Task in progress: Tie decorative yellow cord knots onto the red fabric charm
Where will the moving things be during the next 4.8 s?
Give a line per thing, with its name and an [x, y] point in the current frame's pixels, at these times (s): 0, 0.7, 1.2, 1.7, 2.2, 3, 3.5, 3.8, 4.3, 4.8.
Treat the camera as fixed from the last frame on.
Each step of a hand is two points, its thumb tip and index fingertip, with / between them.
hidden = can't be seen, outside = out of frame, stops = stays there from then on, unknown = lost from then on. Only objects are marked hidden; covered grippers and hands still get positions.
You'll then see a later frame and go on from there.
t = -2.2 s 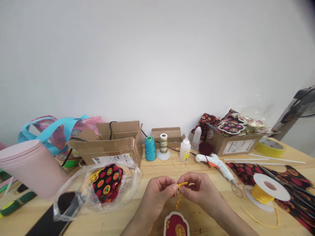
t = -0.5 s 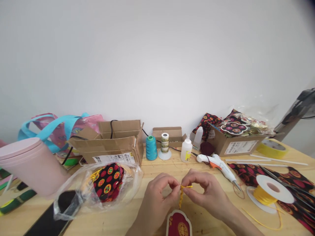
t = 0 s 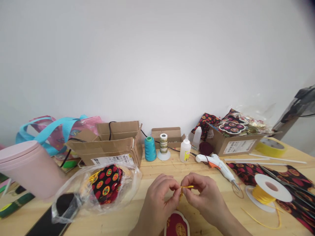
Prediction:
red fabric charm with yellow knotted cord: [177, 226] [177, 227] [177, 229] [177, 231] [175, 226] [172, 226] [171, 227] [169, 228] [171, 230] [165, 230]
left hand: [178, 188]/[180, 194] [179, 188]/[180, 193] [178, 191]/[180, 197] [176, 195]/[179, 202] [173, 187]/[176, 192] [177, 187]/[178, 193] [177, 186]/[176, 193] [178, 188]/[177, 194] [180, 192]/[178, 198] [175, 193]/[176, 196]
right hand: [185, 189]/[183, 192] [182, 191]/[182, 192] [182, 194]/[182, 193] [182, 197]/[180, 198] [177, 190]/[179, 187] [181, 180]/[182, 187] [182, 178]/[185, 187] [182, 181]/[183, 181] [185, 182]/[183, 177] [183, 187]/[177, 189]

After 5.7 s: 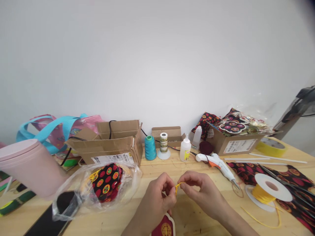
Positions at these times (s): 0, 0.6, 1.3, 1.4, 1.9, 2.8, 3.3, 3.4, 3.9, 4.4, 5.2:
left hand: [175, 189]/[175, 193] [176, 187]/[176, 194] [176, 183]/[180, 187] [177, 182]/[181, 189] [175, 183]/[177, 198] [172, 188]/[172, 197] [174, 192]/[174, 200] [174, 192]/[175, 200] [174, 188]/[173, 198] [173, 184]/[173, 195] [174, 194]/[179, 195]
right hand: [182, 185]/[178, 186] [180, 186]/[178, 190] [181, 184]/[177, 188] [181, 184]/[178, 190] [179, 185]/[175, 187] [186, 183]/[180, 186] [185, 186]/[182, 192] [186, 185]/[183, 191] [185, 186]/[183, 191] [182, 187]/[181, 189] [187, 191]/[185, 196]

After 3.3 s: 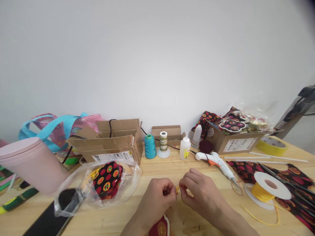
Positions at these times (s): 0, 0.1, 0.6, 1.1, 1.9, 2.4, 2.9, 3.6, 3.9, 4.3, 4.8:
red fabric charm with yellow knotted cord: [161, 227] [162, 227] [161, 225] [162, 224] [164, 226] [163, 224] [164, 224] [161, 226] [168, 227] [164, 227] [173, 225]
left hand: [173, 189]/[173, 198] [173, 190]/[174, 198] [173, 186]/[173, 196] [172, 182]/[172, 193] [173, 191]/[178, 193] [175, 188]/[179, 188] [175, 186]/[180, 190] [176, 184]/[181, 192] [174, 188]/[177, 195] [174, 186]/[176, 190] [172, 191]/[175, 197]
right hand: [185, 184]/[182, 190] [186, 183]/[182, 189] [185, 184]/[182, 188] [181, 185]/[180, 187] [186, 189]/[184, 194] [186, 187]/[184, 193] [182, 183]/[176, 185] [182, 181]/[180, 187] [180, 182]/[180, 190] [180, 180]/[180, 188] [181, 185]/[180, 194]

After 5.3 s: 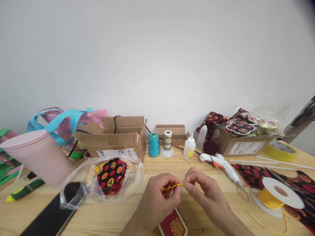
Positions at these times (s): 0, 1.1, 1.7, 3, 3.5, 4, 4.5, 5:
red fabric charm with yellow knotted cord: [173, 224] [176, 227] [172, 226] [169, 226] [169, 223] [172, 223] [173, 223] [174, 214]
left hand: [177, 189]/[180, 192] [180, 194]/[182, 198] [180, 193]/[184, 196] [181, 194]/[182, 198] [182, 189]/[186, 183] [182, 180]/[190, 188] [189, 187]/[191, 200] [187, 185]/[192, 194]
right hand: [187, 183]/[187, 190] [186, 188]/[193, 198] [185, 188]/[193, 198] [184, 188]/[192, 198] [187, 178]/[192, 186] [192, 172]/[185, 170] [191, 170]/[186, 183] [190, 176]/[183, 179]

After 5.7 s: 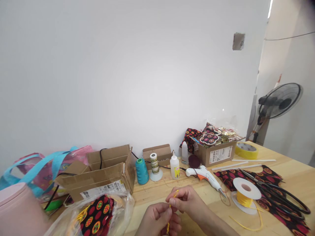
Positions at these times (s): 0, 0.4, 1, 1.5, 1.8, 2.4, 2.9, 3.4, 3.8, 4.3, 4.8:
red fabric charm with yellow knotted cord: [166, 233] [174, 229] [169, 234] [164, 235] outside outside outside outside [172, 235] [160, 223] [173, 219]
left hand: [174, 207]/[176, 212] [169, 203]/[178, 207] [174, 210]/[177, 218] [171, 205]/[177, 217] [173, 207]/[179, 215] [173, 209]/[178, 212] [171, 205]/[179, 208] [171, 205]/[175, 197] [177, 218]/[180, 209] [151, 192]/[151, 183] [147, 190]/[154, 182]
right hand: [170, 198]/[168, 204] [174, 186]/[179, 195] [176, 184]/[169, 193] [177, 184]/[166, 195] [171, 197]/[169, 206] [173, 193]/[170, 201] [172, 193]/[169, 201] [171, 194]/[173, 203] [179, 179]/[176, 185] [166, 213]/[160, 203] [170, 206]/[164, 210]

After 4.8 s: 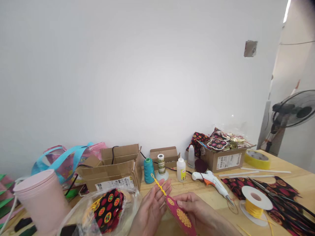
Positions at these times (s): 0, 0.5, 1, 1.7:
red fabric charm with yellow knotted cord: [181, 216] [172, 219] [178, 214] [174, 218]
left hand: [155, 187]/[162, 180] [164, 191]/[164, 192] [154, 183]/[167, 185] [169, 195]/[173, 192]
right hand: [178, 203]/[172, 207] [178, 197]/[164, 206] [180, 190]/[166, 213] [175, 205]/[168, 196]

